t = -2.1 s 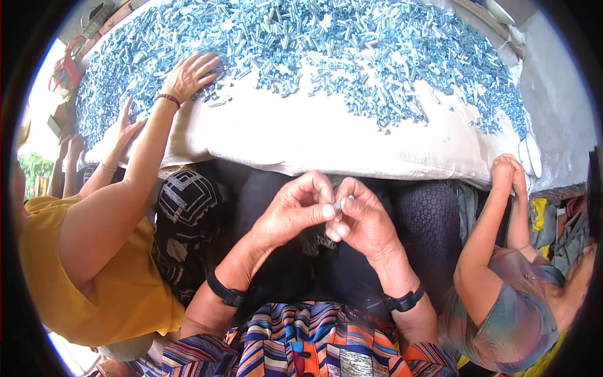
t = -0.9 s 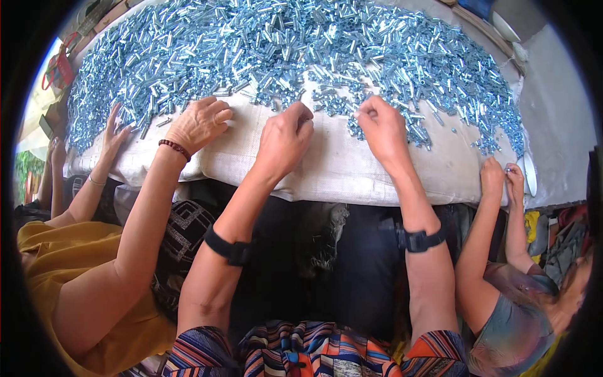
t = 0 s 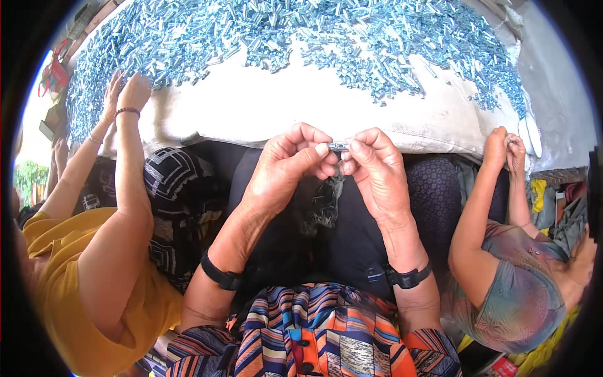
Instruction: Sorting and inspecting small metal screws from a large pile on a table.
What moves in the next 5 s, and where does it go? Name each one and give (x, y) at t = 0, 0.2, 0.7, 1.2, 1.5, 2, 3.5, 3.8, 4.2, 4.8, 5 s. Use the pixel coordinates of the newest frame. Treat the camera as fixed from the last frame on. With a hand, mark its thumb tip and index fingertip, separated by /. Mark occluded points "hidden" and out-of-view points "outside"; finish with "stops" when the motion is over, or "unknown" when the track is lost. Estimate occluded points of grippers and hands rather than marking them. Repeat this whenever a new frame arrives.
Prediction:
small metal sleeve: (339, 147) (336, 150) (339, 179) hidden hidden hidden hidden hidden hidden hidden hidden
small metal sleeve: hidden hidden hidden hidden hidden hidden (340, 149) (340, 163) (339, 190) hidden hidden
left hand: (323, 145)/(328, 144) (321, 149)/(324, 148) (333, 180)/(331, 178) (296, 73)/(296, 64) (302, 69)/(300, 66) (302, 71)/(299, 67) (323, 141)/(328, 141) (328, 154)/(329, 158) (323, 141)/(320, 141) (309, 70)/(304, 64) (313, 69)/(308, 64)
right hand: (357, 142)/(355, 145) (353, 147)/(350, 147) (352, 170)/(348, 177) (353, 140)/(352, 142) (333, 43)/(334, 43) (324, 45)/(321, 47) (351, 157)/(344, 144) (354, 166)/(346, 159) (347, 190)/(342, 186) (330, 52)/(330, 52) (324, 57)/(326, 58)

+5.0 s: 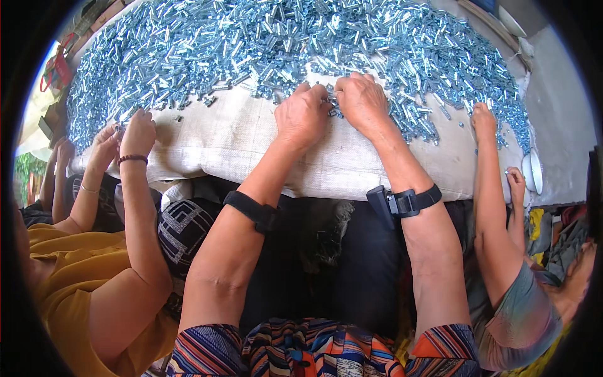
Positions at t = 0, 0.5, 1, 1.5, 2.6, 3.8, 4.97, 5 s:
small metal sleeve: hidden (349, 133) (356, 189) (356, 242) hidden hidden hidden hidden
small metal nut: hidden (325, 129) (346, 185) hidden hidden hidden hidden hidden
left hand: (327, 107)/(323, 99) (317, 126)/(325, 121) (340, 180)/(345, 179) (348, 241)/(348, 236) (325, 113)/(322, 110) (339, 196)/(341, 196) (321, 93)/(311, 89) (322, 93)/(312, 89)
right hand: (339, 93)/(341, 93) (358, 139)/(355, 135) (371, 194)/(368, 190) (368, 237)/(361, 236) (362, 73)/(360, 70) (372, 199)/(368, 197) (364, 66)/(364, 67) (365, 66)/(364, 67)

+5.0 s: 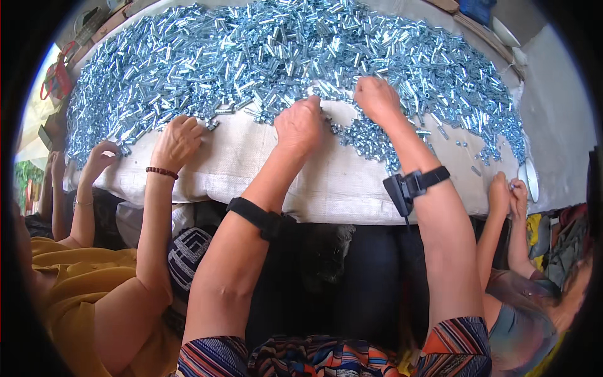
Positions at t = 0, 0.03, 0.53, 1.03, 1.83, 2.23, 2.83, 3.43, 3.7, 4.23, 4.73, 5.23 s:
small metal sleeve: hidden hidden (347, 110) (357, 193) (356, 227) (355, 266) hidden hidden hidden hidden hidden hidden
small metal nut: hidden hidden hidden (337, 189) (347, 227) hidden hidden hidden hidden hidden hidden hidden
left hand: (319, 118)/(309, 114) (320, 117)/(310, 114) (308, 130)/(302, 128) (333, 189)/(335, 186) (342, 233)/(344, 227) (351, 273)/(352, 265) (308, 129)/(313, 118) (315, 114)/(316, 109) (314, 118)/(313, 114) (317, 101)/(317, 94) (338, 128)/(338, 122) (346, 166)/(344, 156)
right hand: (360, 89)/(360, 90) (361, 89)/(360, 89) (358, 117)/(358, 116) (366, 201)/(361, 197) (370, 226)/(363, 227) (373, 260)/(364, 263) (364, 248)/(363, 249) (327, 80)/(331, 66) (327, 102)/(321, 89) (354, 135)/(357, 115) (352, 116)/(352, 103) (348, 96)/(349, 93)

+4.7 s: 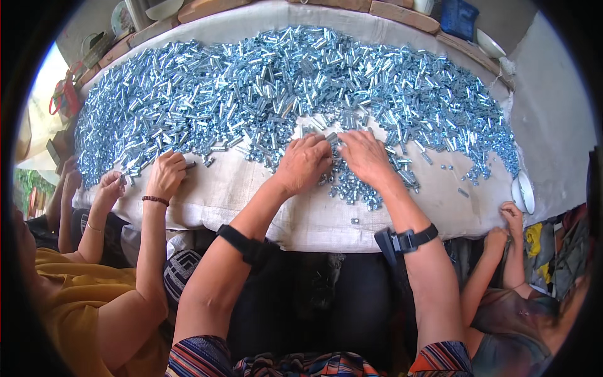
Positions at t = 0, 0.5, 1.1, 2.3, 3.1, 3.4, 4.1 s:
left hand: (327, 161)/(327, 155) (332, 198)/(331, 189) (316, 199)/(321, 191) (314, 248)/(319, 243) (320, 262)/(321, 258) (317, 266)/(319, 260) (321, 268)/(322, 264)
right hand: (341, 148)/(342, 136) (335, 130)/(336, 127) (344, 131)/(343, 127) (336, 262)/(332, 253) (348, 257)/(347, 260) (347, 260)/(345, 265) (351, 263)/(349, 267)

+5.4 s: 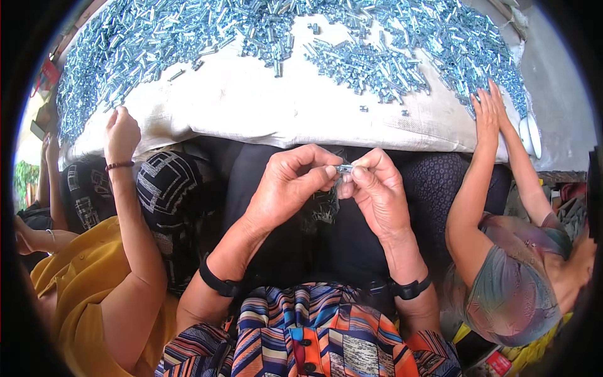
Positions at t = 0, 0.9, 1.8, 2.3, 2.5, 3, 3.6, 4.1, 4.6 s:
small metal sleeve: hidden hidden hidden hidden hidden (327, 109) (343, 143) (337, 146) (334, 185)
small metal nut: hidden hidden hidden hidden hidden (306, 109) (330, 141) hidden hidden
left hand: (331, 169)/(337, 167) (336, 177)/(341, 173) (276, 96)/(273, 95) (262, 71)/(257, 64) (272, 70)/(265, 63) (302, 111)/(309, 107) (322, 137)/(326, 138) (323, 143)/(326, 145) (316, 160)/(318, 155)
right hand: (360, 168)/(361, 171) (365, 174)/(362, 177) (356, 182)/(357, 178) (283, 57)/(292, 49) (285, 53)/(289, 46) (332, 114)/(328, 97) (361, 142)/(361, 141) (356, 145)/(355, 146) (343, 180)/(343, 176)

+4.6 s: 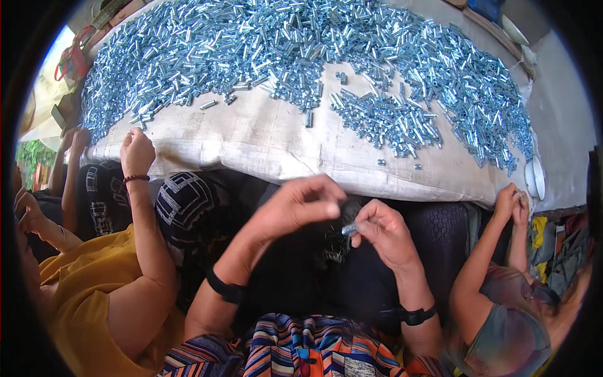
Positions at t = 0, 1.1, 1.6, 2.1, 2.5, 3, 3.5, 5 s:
small metal sleeve: hidden (331, 122) (350, 173) (362, 186) (363, 199) (368, 219) (370, 221) hidden
left hand: (337, 206)/(338, 202) (306, 113)/(306, 114) (331, 160)/(334, 161) (347, 175)/(349, 177) (350, 189)/(352, 194) (354, 212)/(363, 213) (359, 216)/(364, 207) (356, 161)/(365, 157)
right hand: (359, 225)/(358, 222) (339, 132)/(340, 129) (371, 173)/(366, 171) (383, 187)/(377, 184) (378, 202)/(373, 201) (384, 217)/(376, 216) (387, 219)/(379, 218) (393, 167)/(389, 164)

